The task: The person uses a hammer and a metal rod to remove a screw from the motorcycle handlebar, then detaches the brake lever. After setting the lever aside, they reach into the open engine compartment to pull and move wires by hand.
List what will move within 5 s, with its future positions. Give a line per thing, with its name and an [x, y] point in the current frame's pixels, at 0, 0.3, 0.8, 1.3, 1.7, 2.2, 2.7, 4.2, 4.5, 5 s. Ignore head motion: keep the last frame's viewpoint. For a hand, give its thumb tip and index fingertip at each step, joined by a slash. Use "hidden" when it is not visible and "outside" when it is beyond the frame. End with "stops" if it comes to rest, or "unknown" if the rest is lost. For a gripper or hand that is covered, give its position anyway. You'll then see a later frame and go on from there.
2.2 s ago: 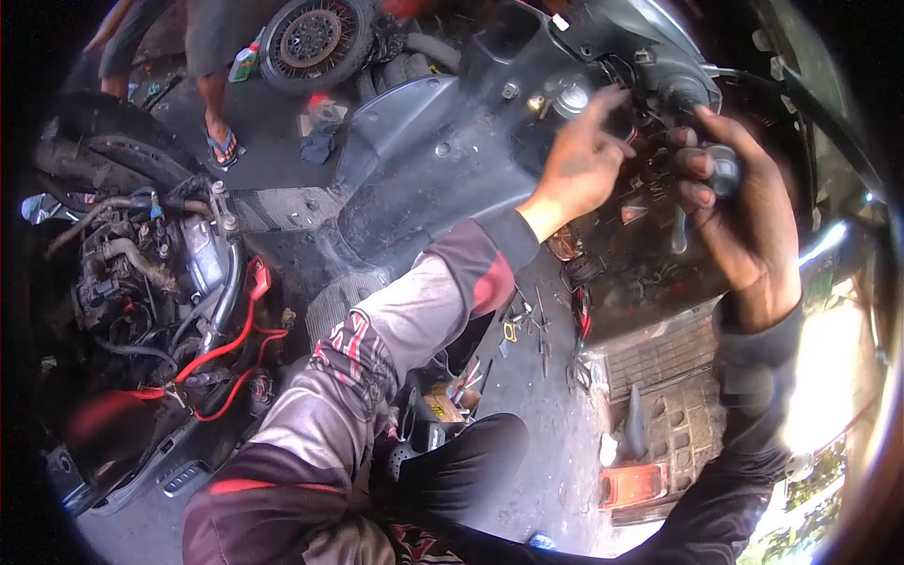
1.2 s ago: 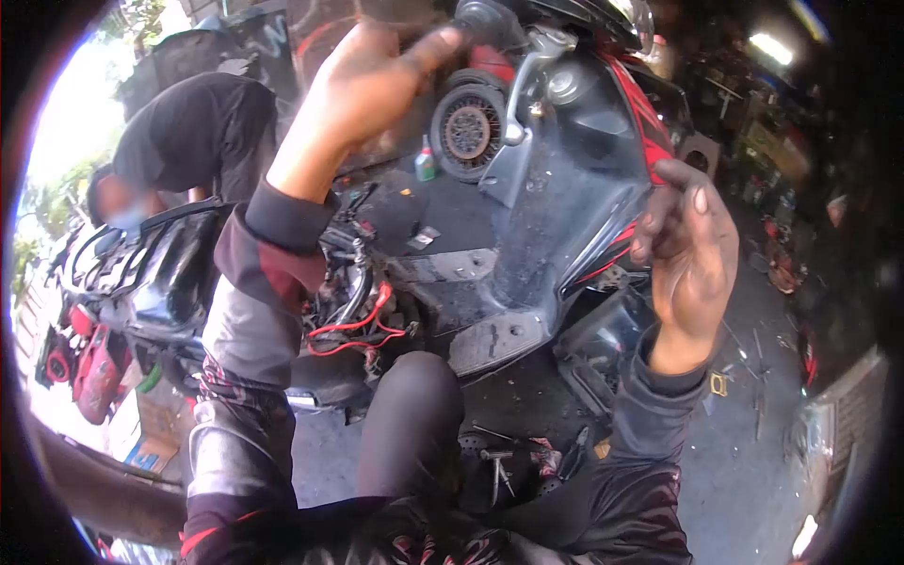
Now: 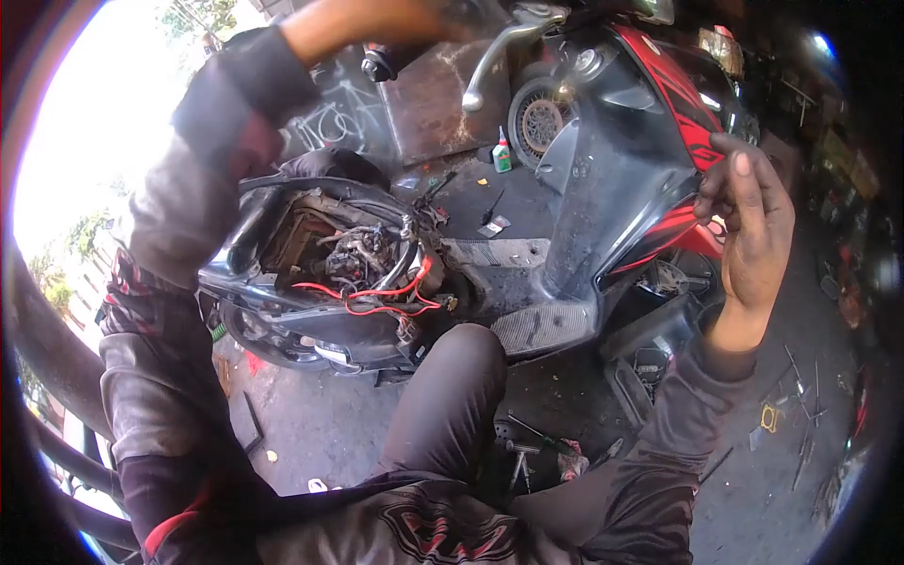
black handlebar throttle grip: [407, 40] [409, 53] [418, 39] [416, 35] [411, 43] [416, 40] [418, 38] [431, 27] [415, 43] [419, 41]
left hand: [472, 27]/[458, 10] [477, 47]/[468, 48] [473, 33]/[464, 47] [460, 45]/[448, 16] [464, 43]/[447, 51] [458, 25]/[448, 33] [452, 49]/[426, 25] [467, 41]/[457, 46] [442, 46]/[423, 27] [473, 39]/[462, 45]
right hand: [740, 156]/[713, 140] [709, 152]/[692, 143] [712, 153]/[697, 151] [546, 39]/[526, 40] [523, 45]/[518, 34] [533, 36]/[519, 32] [526, 37]/[507, 41] [523, 35]/[521, 35] [514, 42]/[509, 38] [522, 37]/[513, 33]

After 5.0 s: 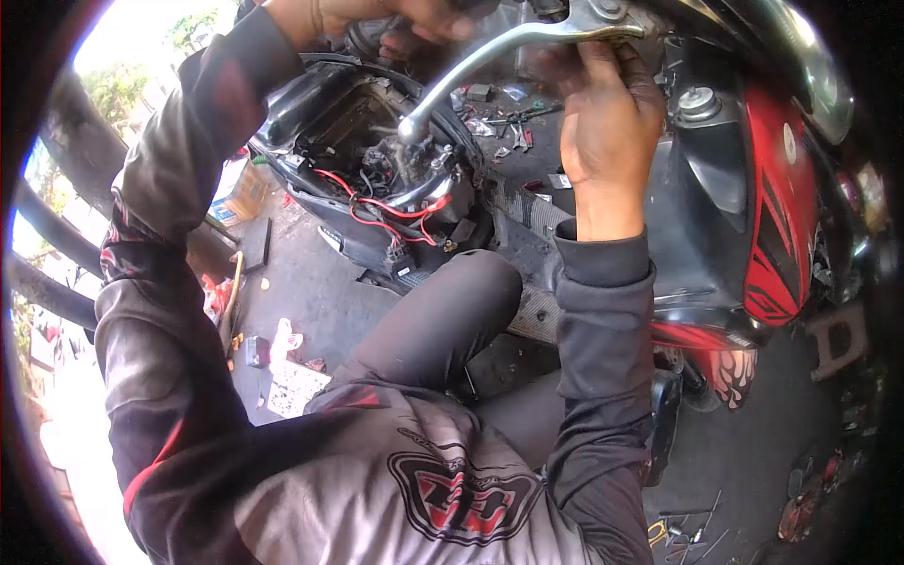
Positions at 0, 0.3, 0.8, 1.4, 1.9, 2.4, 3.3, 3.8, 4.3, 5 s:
black handlebar throttle grip: [398, 23] [410, 16] [435, 2] [433, 1] outside [430, 2] outside [392, 15] hidden hidden
left hand: [475, 30]/[477, 28] [477, 10]/outside [486, 13]/outside [465, 31]/[496, 12] [473, 25]/outside [469, 36]/[465, 8] [495, 19]/outside outside [503, 9]/[459, 21] [453, 85]/[455, 54]
right hand: [591, 37]/[587, 24] [578, 36]/[574, 23] [581, 34]/[576, 23] [589, 38]/[584, 27] [587, 39]/[578, 30] [590, 39]/[582, 32] [591, 45]/[584, 32] [587, 42]/[583, 30] [601, 56]/[592, 49] [596, 281]/[587, 282]

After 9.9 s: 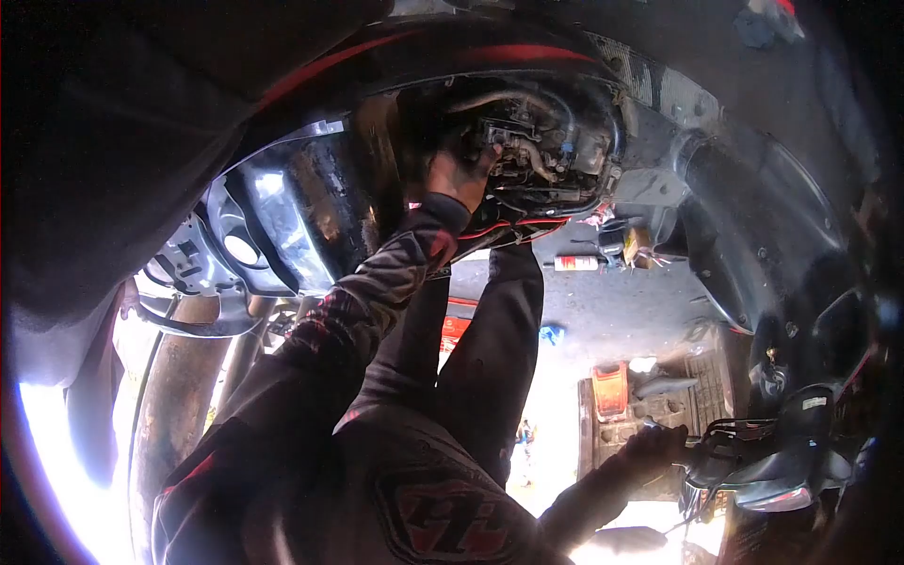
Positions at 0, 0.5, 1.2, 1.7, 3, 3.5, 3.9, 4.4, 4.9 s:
left hand: [500, 148]/[484, 127] [543, 138]/[517, 109] [535, 147]/[511, 107] [529, 155]/[508, 114] [523, 150]/[511, 102] [519, 164]/[509, 111] [515, 160]/[506, 109] stops
right hand: [672, 436]/[677, 424] [666, 454]/[675, 448] [672, 438]/[680, 441] [675, 473]/[695, 424] [676, 479]/[695, 437] [677, 453]/[678, 447] [678, 458]/[687, 431] [678, 472]/[691, 450] [686, 435]/[682, 427]

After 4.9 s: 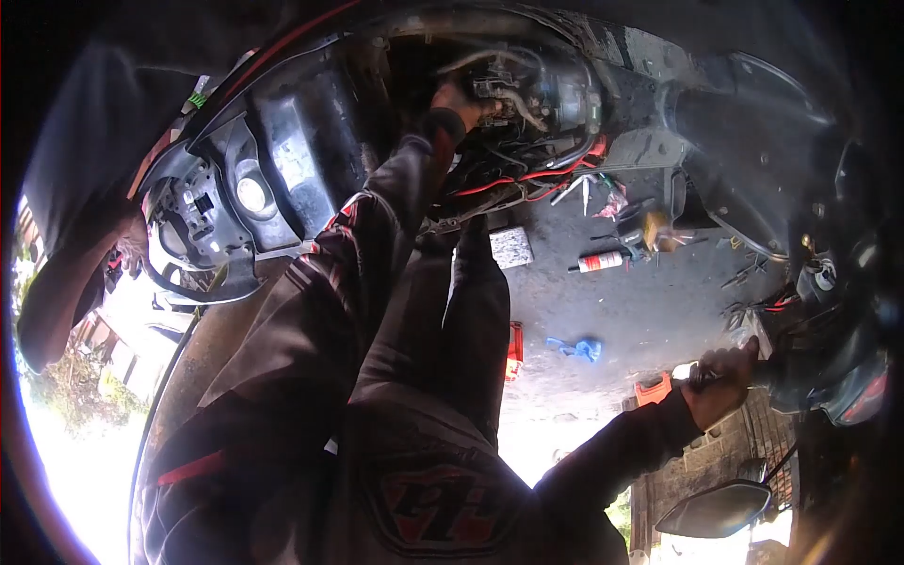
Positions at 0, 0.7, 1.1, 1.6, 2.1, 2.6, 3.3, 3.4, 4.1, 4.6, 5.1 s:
black handlebar throttle grip: [726, 374] [724, 377] [724, 373] [721, 376] [724, 373] [724, 374] [722, 378] [724, 380] [726, 379] [727, 387] [713, 342]
left hand: [501, 106]/[484, 74] [495, 99]/[480, 71] [502, 106]/[482, 70] [502, 105]/[484, 67] [500, 107]/[486, 73] [505, 106]/[485, 70] [511, 109]/[483, 69] [511, 110]/[483, 68] [499, 112]/[478, 75] [497, 205]/[492, 162] [394, 314]/[382, 268]
right hand: [755, 345]/[746, 342] [762, 403]/[766, 323] [757, 355]/[759, 326] [764, 399]/[764, 325] [747, 392]/[759, 345] [751, 344]/[745, 342] [758, 396]/[768, 336] [758, 400]/[776, 344] [754, 364]/[760, 338] [747, 379]/[759, 345] [741, 323]/[750, 317]

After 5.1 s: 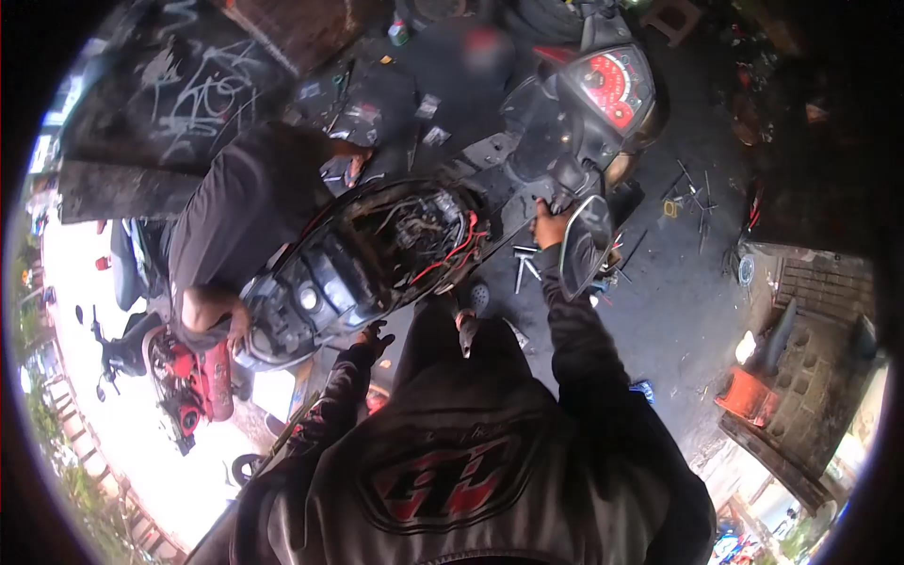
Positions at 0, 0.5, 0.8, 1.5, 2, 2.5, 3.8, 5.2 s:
black handlebar throttle grip: [551, 226] [560, 218] [566, 220] [563, 225] [581, 228] [556, 222] stops
left hand: [395, 339]/[383, 320] [323, 302]/[301, 301] [314, 275]/[293, 279] [317, 257]/[294, 264] stops
right hand: [540, 200]/[559, 196] [549, 198]/[572, 213] [558, 197]/[571, 217] [562, 202]/[557, 217] [579, 206]/[579, 221] [550, 197]/[547, 214] [556, 200]/[551, 215] [551, 198]/[557, 200]

